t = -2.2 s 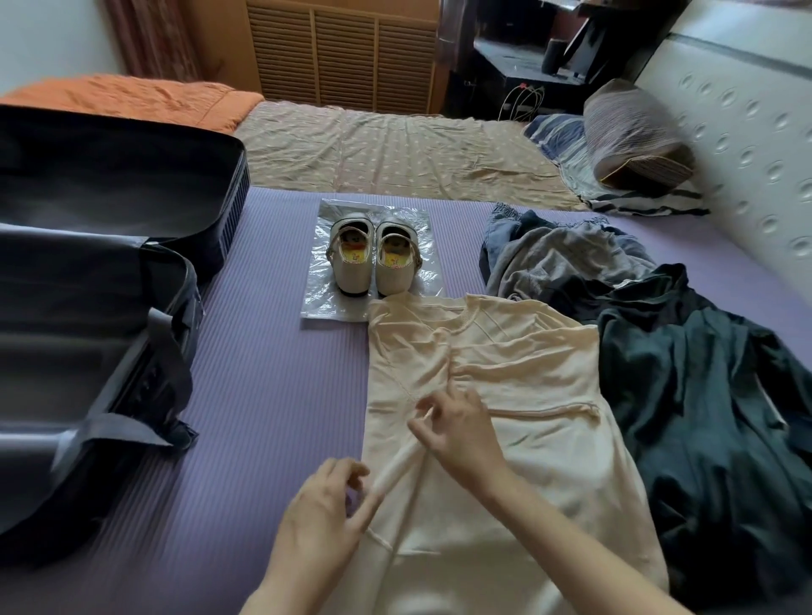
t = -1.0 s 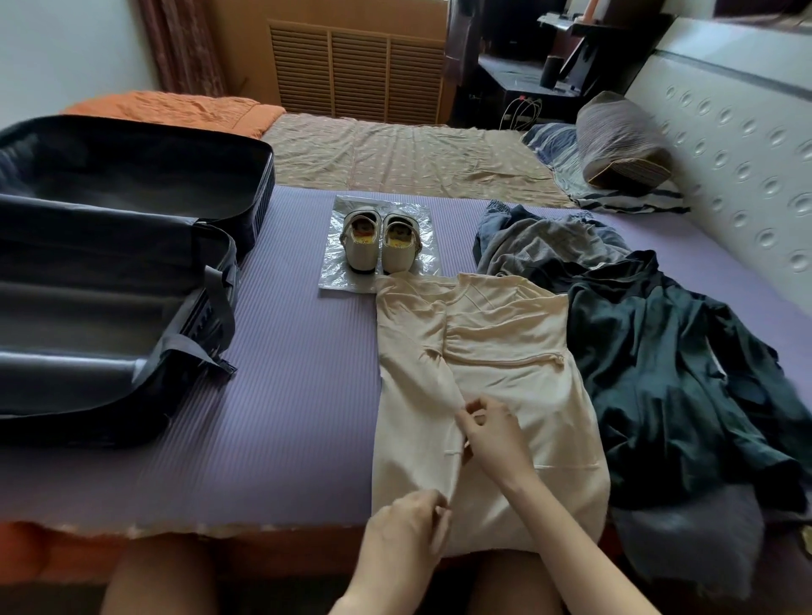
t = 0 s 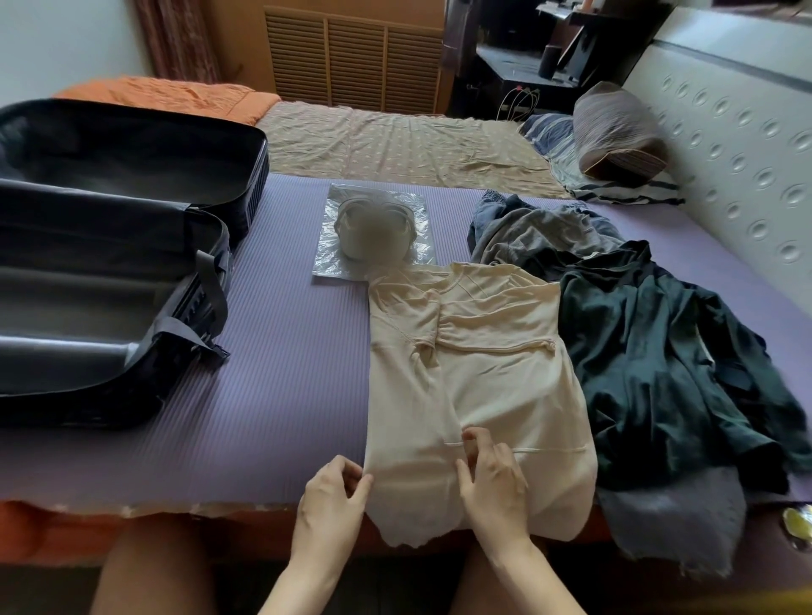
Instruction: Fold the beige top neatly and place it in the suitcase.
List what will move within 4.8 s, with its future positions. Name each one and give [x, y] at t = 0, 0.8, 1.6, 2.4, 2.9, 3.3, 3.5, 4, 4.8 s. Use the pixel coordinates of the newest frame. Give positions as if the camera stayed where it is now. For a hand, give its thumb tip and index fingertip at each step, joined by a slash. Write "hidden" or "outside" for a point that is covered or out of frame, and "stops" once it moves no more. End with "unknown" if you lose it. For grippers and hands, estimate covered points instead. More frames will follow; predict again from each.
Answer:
beige top: [477, 396] [476, 388] [464, 382] [477, 385] [500, 395] [497, 390] [494, 389] [481, 387] [438, 377]
left hand: [368, 465]/[362, 473] [395, 384]/[393, 359] [427, 342]/[431, 323] [525, 304]/[522, 304] [566, 311]/[524, 297] [537, 302]/[530, 302] [529, 298]/[523, 297] [508, 287]/[495, 287] [436, 298]/[436, 295]
right hand: [454, 463]/[461, 434] [417, 412]/[422, 389] [473, 360]/[472, 357] [567, 355]/[576, 369] [561, 354]/[567, 372] [553, 372]/[559, 380] [551, 373]/[558, 381] [553, 370]/[553, 373] [455, 362]/[451, 366]

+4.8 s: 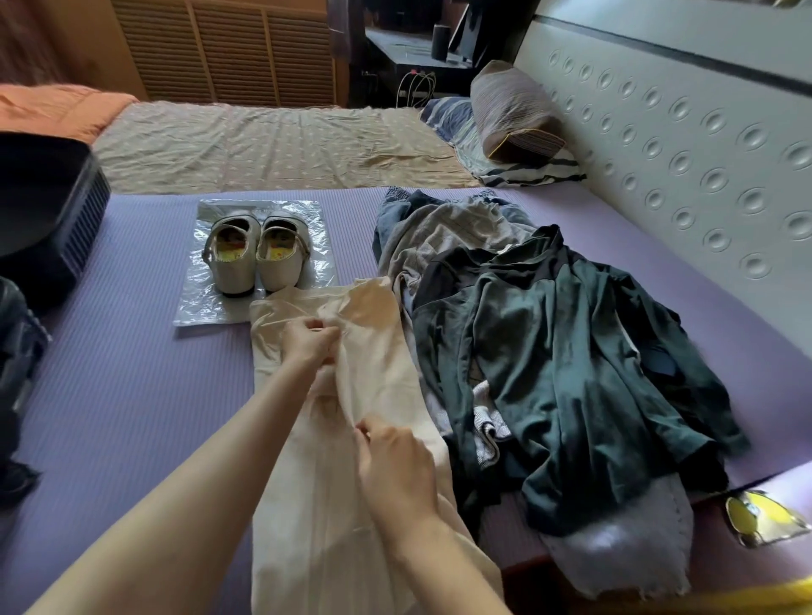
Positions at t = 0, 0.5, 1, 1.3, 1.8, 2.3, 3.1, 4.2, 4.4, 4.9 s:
beige top: [345, 437] [340, 426] [344, 438] [345, 460] [346, 465] [344, 474] [348, 480] [345, 474] [346, 466] [351, 455]
left hand: [337, 331]/[336, 328] [332, 315]/[324, 304] [316, 338]/[308, 324] [321, 451]/[323, 436] [344, 588]/[349, 567] outside/[348, 605] outside [365, 569]/[368, 519] [353, 543]/[356, 513] [304, 354]/[297, 342]
right hand: [356, 424]/[356, 426] [335, 446]/[331, 435] [370, 476]/[364, 456] outside/[411, 587] [420, 610]/[429, 607] outside [473, 592]/[470, 605] [405, 537]/[406, 494] [405, 531]/[404, 495] [390, 355]/[394, 339]

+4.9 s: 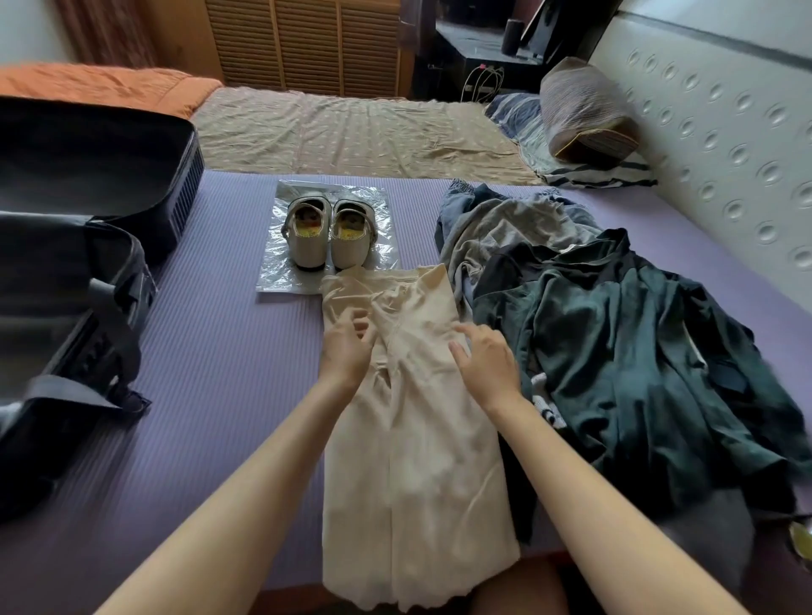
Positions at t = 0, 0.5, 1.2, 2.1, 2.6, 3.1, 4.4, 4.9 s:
beige top: [409, 425] [408, 402] [402, 407] [408, 441] [412, 470] [415, 485] [397, 398] [399, 401]
left hand: [374, 327]/[367, 315] [382, 285]/[374, 280] [322, 454]/[316, 410] [353, 602]/[317, 555] outside/[296, 556] outside/[275, 602] [340, 462]/[307, 423] [335, 470]/[311, 435]
right hand: [454, 336]/[456, 322] [449, 303]/[451, 285] [486, 457]/[486, 429] [481, 568]/[521, 555] outside/[517, 561] outside/[508, 614] [468, 437]/[474, 413] [482, 454]/[490, 434]

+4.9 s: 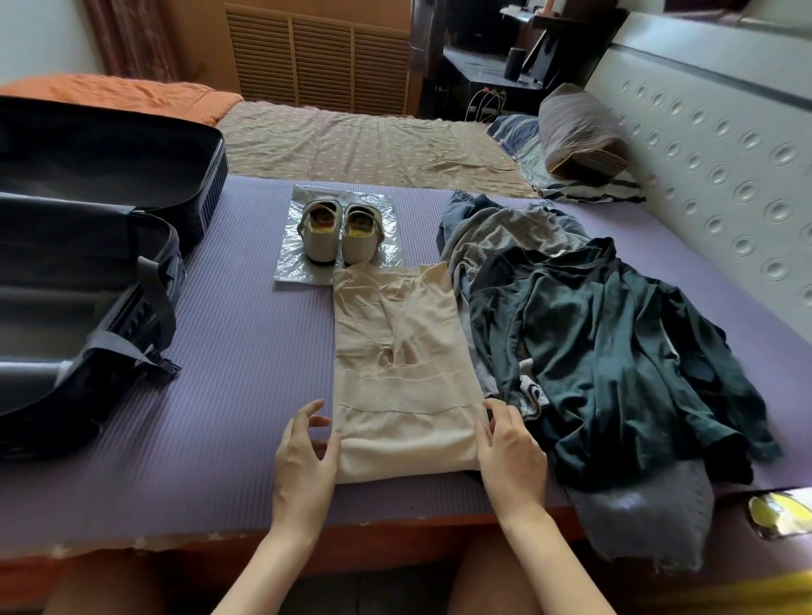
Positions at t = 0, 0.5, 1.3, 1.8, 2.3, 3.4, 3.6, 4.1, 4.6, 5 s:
beige top: [401, 374] [402, 375] [370, 400] [374, 367] [387, 358] [384, 354] [384, 351] [358, 403] [373, 376] [370, 379]
left hand: [343, 430]/[322, 399] [364, 490]/[364, 442] [265, 483]/[284, 464] [318, 331]/[323, 336] [340, 339]/[317, 310] [333, 408]/[336, 379] [327, 391]/[333, 385] [292, 402]/[301, 403] [333, 302]/[320, 309] [312, 352]/[300, 331]
right hand: [473, 423]/[480, 406] [460, 483]/[457, 426] [422, 492]/[412, 475] [429, 365]/[427, 375] [431, 356]/[448, 327] [427, 428]/[429, 401] [435, 411]/[429, 395] [430, 437]/[428, 425] [427, 334]/[434, 334] [422, 371]/[442, 341]

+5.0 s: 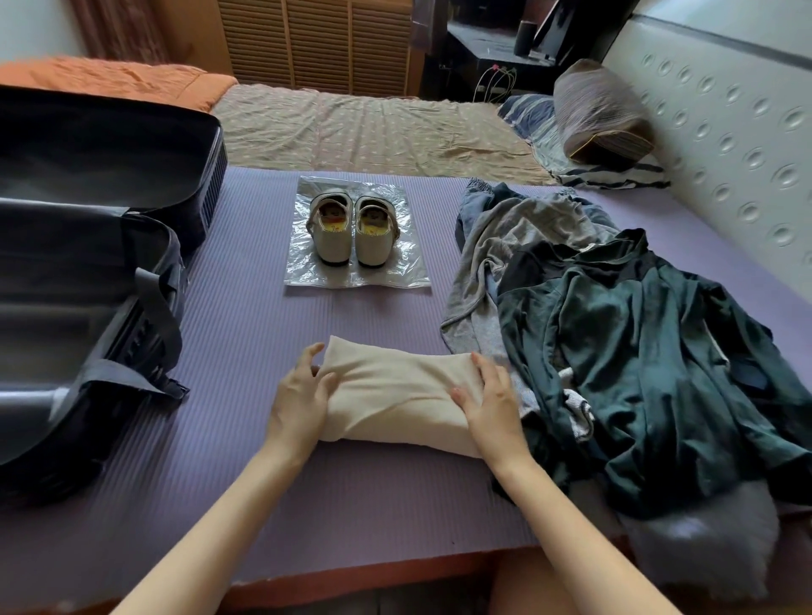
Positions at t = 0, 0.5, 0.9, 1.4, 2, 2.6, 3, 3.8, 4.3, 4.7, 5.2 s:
beige top: [397, 396] [394, 396] [395, 400] [393, 413] [388, 429] [314, 389] outside outside outside outside outside
left hand: [334, 369]/[319, 344] [314, 414]/[309, 380] [330, 384]/[315, 350] [334, 399]/[320, 357] [319, 423]/[313, 374] [195, 398]/[193, 358] outside outside outside outside outside
right hand: [455, 387]/[475, 352] [467, 440]/[453, 407] [453, 395]/[480, 366] [434, 420]/[461, 397] [427, 434]/[456, 393] [339, 396]/[352, 360] outside outside outside outside outside

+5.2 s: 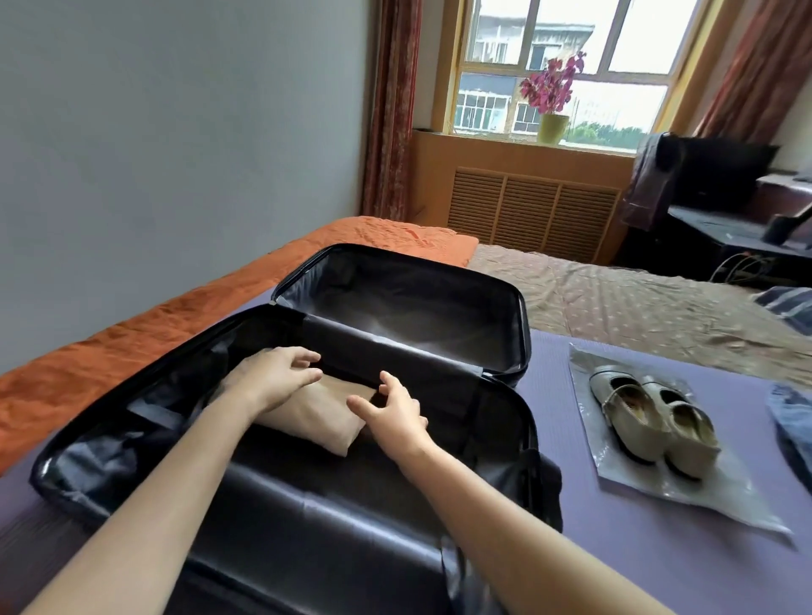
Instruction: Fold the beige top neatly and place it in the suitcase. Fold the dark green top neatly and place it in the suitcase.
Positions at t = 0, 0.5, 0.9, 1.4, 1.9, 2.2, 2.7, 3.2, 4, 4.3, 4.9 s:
left hand: [323, 372]/[323, 357] [594, 440]/[586, 414] outside/[725, 576] outside outside outside outside outside [629, 530]/[651, 513] [584, 506]/[609, 493] [656, 581]/[662, 569]
right hand: [353, 391]/[385, 363] [632, 460]/[634, 426] outside outside outside outside outside outside outside outside outside

